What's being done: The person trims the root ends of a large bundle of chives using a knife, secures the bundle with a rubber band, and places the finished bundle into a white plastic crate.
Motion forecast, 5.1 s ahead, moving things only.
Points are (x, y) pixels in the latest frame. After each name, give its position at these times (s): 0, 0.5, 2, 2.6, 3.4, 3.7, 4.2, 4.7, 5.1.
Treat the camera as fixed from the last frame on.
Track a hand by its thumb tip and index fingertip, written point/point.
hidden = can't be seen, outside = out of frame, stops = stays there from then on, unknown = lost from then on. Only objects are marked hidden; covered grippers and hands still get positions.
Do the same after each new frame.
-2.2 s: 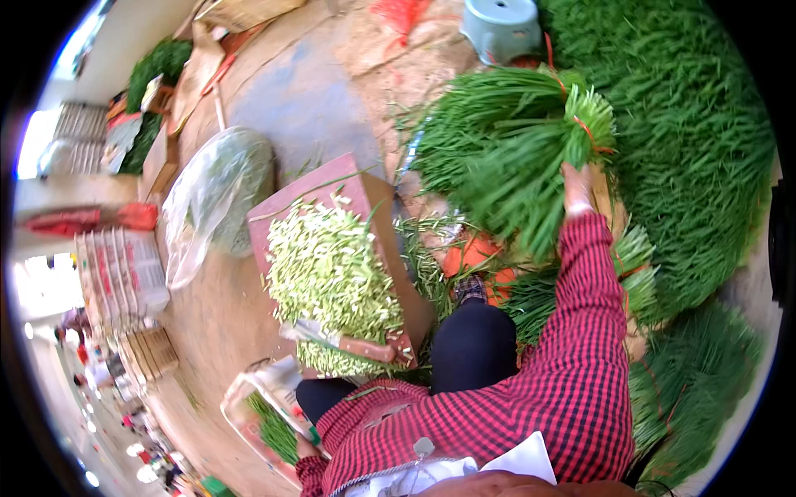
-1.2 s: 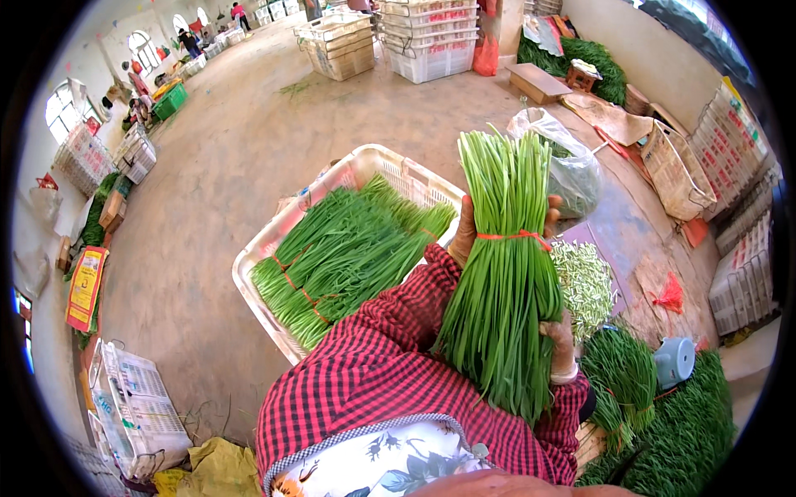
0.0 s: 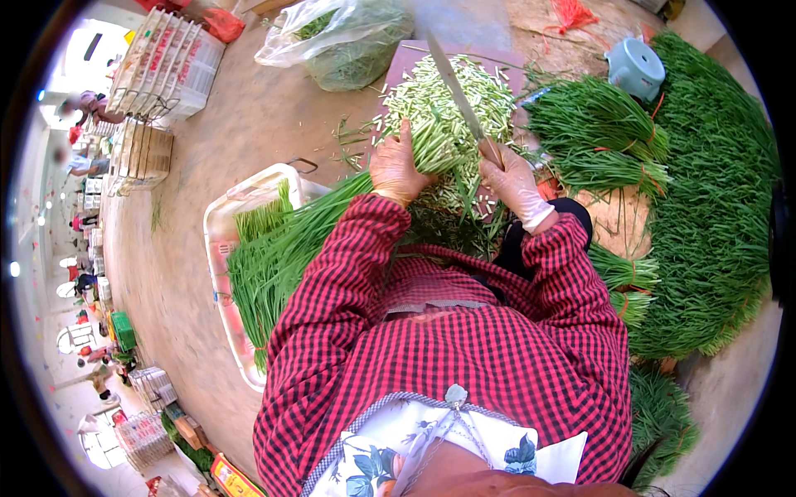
chive bundle with red tie: (326, 217) (326, 216) (349, 204) (411, 154) (358, 169) (359, 165) (386, 180) (429, 180) (372, 200)
wooden-handled knife: (463, 106) (457, 124) (439, 130) (466, 186) hidden hidden (360, 272) stops
left hand: (432, 179)/(401, 124) (446, 176)/(404, 114) (411, 198)/(384, 138) (395, 204)/(402, 158) (331, 175)/(363, 153) (344, 154)/(355, 138) (337, 174)/(353, 156) (332, 157)/(355, 152) (334, 174)/(371, 162)
right hand: (482, 162)/(483, 151) (492, 180)/(500, 171) (458, 170)/(472, 163) (455, 163)/(425, 174) (401, 229)/(396, 183) (350, 172)/(360, 100) (492, 110)/(486, 97) (443, 204)/(427, 205) (407, 246)/(395, 221)

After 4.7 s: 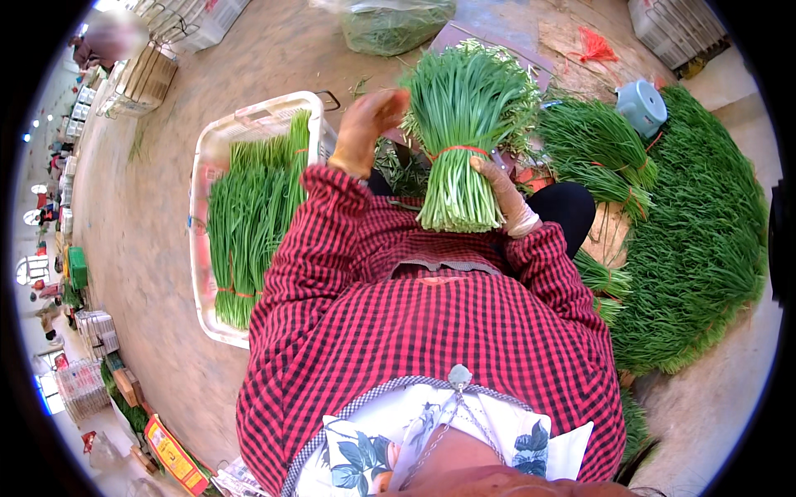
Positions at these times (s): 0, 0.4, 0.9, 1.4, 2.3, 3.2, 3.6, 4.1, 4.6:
chive bundle with red tie: (463, 137) (412, 137) (442, 115) (435, 118) (390, 76) (373, 64) (472, 71) (473, 102) (454, 124)
left hand: (379, 89)/(397, 94) (374, 107)/(416, 104) (398, 94)/(416, 90) (387, 98)/(407, 90) (340, 88)/(361, 71) (320, 77)/(337, 54) (449, 113)/(495, 121) (462, 68)/(465, 38) (363, 45)/(332, 24)
right hand: (474, 161)/(452, 162) (449, 181)/(427, 165) (505, 89)/(514, 74) (551, 90)/(550, 83) (449, 201)/(450, 197) (550, 124)/(563, 99) (514, 76)/(506, 64) (468, 106)/(480, 76) (447, 117)/(468, 87)

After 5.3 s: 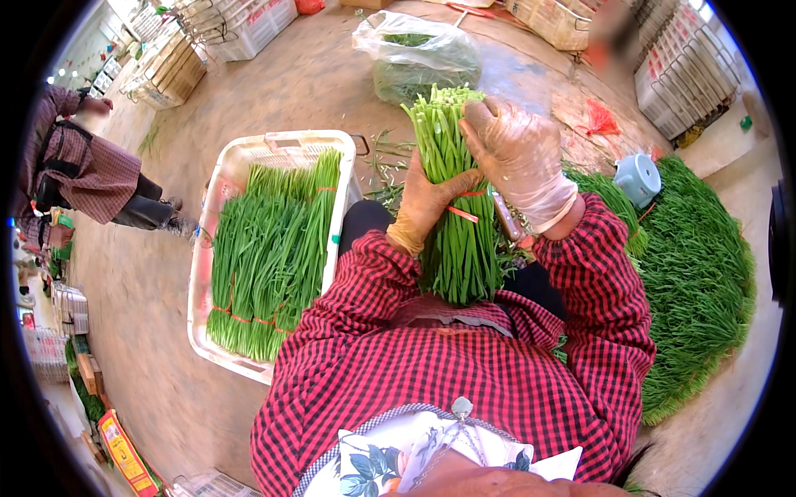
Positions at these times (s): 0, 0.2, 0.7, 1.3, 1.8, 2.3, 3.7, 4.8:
chive bundle with red tie: (458, 199) (455, 201) (453, 209) (478, 225) (479, 231) (438, 194) (391, 199) (318, 161)
left hand: (476, 176)/(454, 144) (474, 176)/(449, 142) (473, 181)/(444, 144) (458, 181)/(438, 145) (486, 195)/(468, 153) (405, 152)/(422, 134) (308, 148)/(358, 115) (228, 219)/(241, 190)
right hand: (464, 127)/(475, 116) (504, 95)/(509, 79) (454, 140)/(447, 110) (442, 146)/(437, 131) (480, 133)/(473, 109) (657, 82)/(667, 64) (633, 0)/outside (510, 124)/(502, 113)

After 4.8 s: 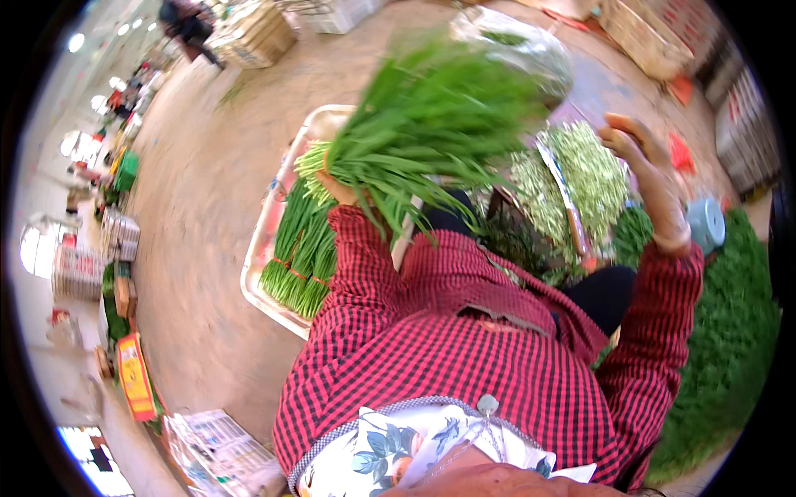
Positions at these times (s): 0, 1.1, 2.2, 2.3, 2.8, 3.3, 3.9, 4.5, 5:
chive bundle with red tie: (417, 130) (299, 122) (387, 172) (385, 160) (381, 168) (381, 168) (381, 168) hidden hidden
chive bundle with red tie: (632, 230) (632, 230) (632, 230) (632, 230) (632, 230) (632, 230) (632, 230) (712, 247) (711, 257)
left hand: (312, 168)/(331, 144) (290, 93)/(286, 70) (403, 178)/(376, 162) (399, 188)/(369, 157) (384, 228)/(354, 202) (368, 161)/(370, 164) (485, 233)/(474, 207) (453, 246)/(451, 238) (485, 192)/(471, 209)
right hand: (617, 137)/(610, 124) (432, 210)/(419, 145) (512, 218)/(511, 206) (518, 215)/(517, 201) (590, 215)/(589, 204) (610, 365)/(608, 367) (620, 331)/(617, 335) (679, 262)/(671, 288) (695, 269)/(703, 265)

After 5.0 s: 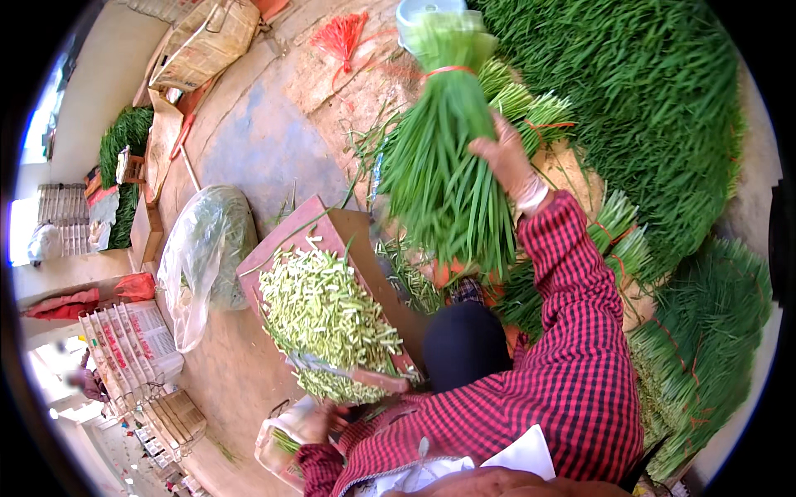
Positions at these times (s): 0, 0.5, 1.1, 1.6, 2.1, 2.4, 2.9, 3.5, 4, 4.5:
chive bundle with red tie: (450, 149) (295, 452) (297, 480) (319, 447) (320, 447) (316, 450) (320, 447) outside (314, 456) (304, 471)
wooden-handled knife: (348, 373) (348, 373) (335, 324) (334, 351) (344, 363) (342, 354) (345, 347) hidden hidden hidden
left hand: (330, 400)/(343, 413) (215, 483)/(196, 438) (311, 447)/(275, 436) (362, 361)/(294, 346) (355, 362)/(321, 349) (352, 365)/(331, 356) (353, 365)/(327, 356) (322, 460)/(272, 450) (407, 434)/(369, 419) (297, 425)/(300, 418)
right hand: (471, 143)/(472, 106) (354, 490)/(299, 471) (370, 340)/(368, 317) (390, 377)/(391, 356) (396, 384)/(399, 369) (392, 373)/(399, 356) (382, 365)/(389, 346) (367, 344)/(383, 325) (372, 363)/(368, 353) (344, 448)/(336, 419)

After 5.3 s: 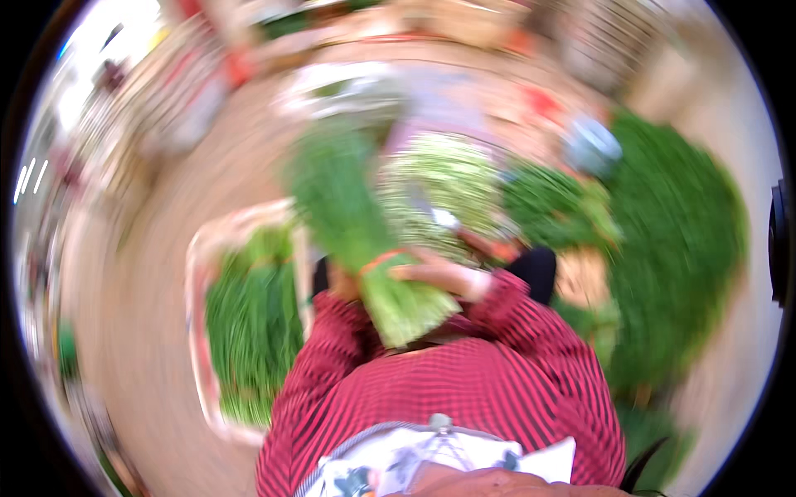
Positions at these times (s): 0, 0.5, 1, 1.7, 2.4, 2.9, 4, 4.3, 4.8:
chive bundle with red tie: (358, 236) (375, 225) (328, 206) (397, 204) (395, 208) (394, 208) (402, 190) (442, 218) (399, 213)
wooden-handled knife: (443, 220) (443, 220) (448, 215) (460, 236) stops
left hand: (344, 245)/(365, 243) (378, 217)/(397, 199) (304, 202)/(322, 186) (364, 201)/(384, 191) (365, 204)/(390, 196) (374, 209)/(389, 200) (394, 160)/(403, 151) (411, 203)/(415, 208) (370, 193)/(395, 183)
right hand: (396, 270)/(384, 265) (429, 262)/(421, 242) (466, 243)/(469, 224) (471, 159)/(471, 155) (420, 210)/(414, 195) (391, 206)/(406, 189) (448, 237)/(445, 219) (457, 230)/(441, 231) (431, 256)/(416, 233)

